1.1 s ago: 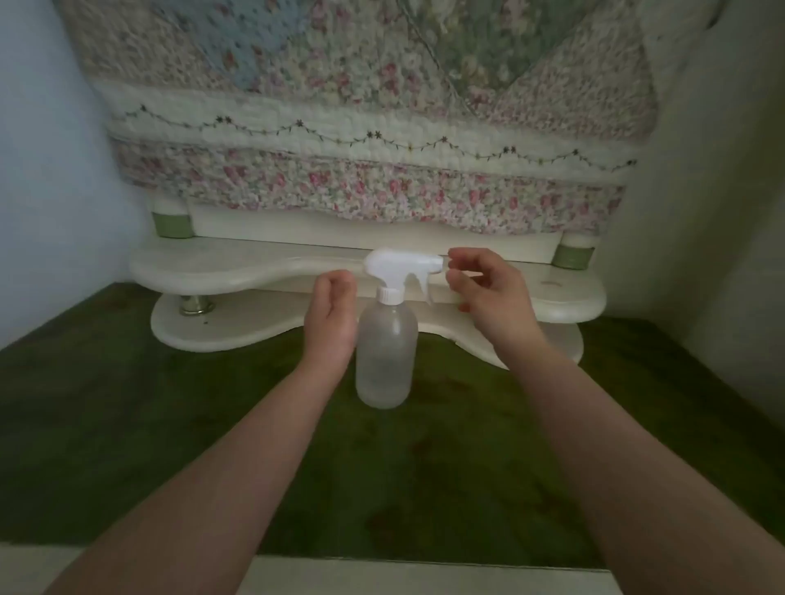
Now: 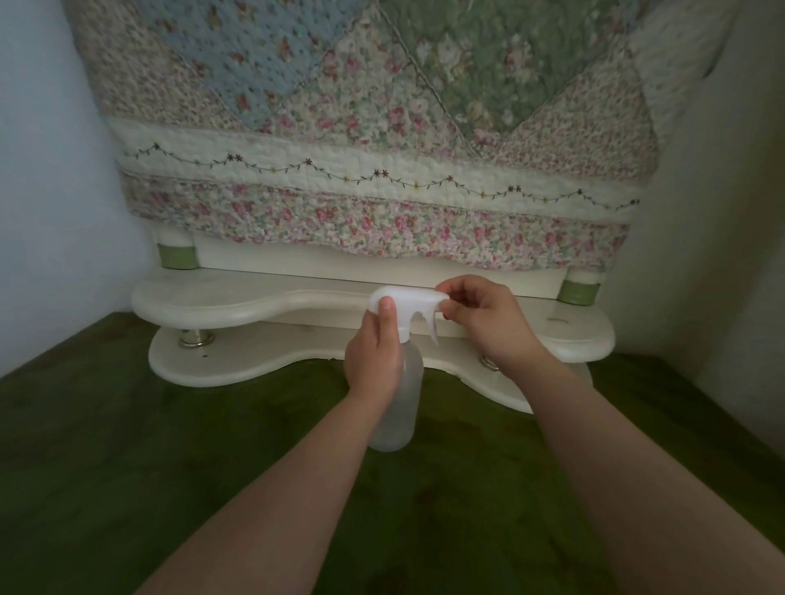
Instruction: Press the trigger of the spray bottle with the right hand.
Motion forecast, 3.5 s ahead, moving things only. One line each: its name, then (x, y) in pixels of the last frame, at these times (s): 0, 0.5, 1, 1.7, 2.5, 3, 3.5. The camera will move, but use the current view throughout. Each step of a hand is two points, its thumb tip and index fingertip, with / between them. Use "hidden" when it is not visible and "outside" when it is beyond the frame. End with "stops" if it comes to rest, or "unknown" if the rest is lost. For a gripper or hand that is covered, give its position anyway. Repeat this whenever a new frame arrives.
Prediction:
right hand: (439, 301)/(433, 291) (442, 307)/(436, 290) (451, 312)/(443, 295) (457, 308)/(444, 295) (442, 318)/(445, 289) (437, 302)/(436, 301) (439, 301)/(438, 306)

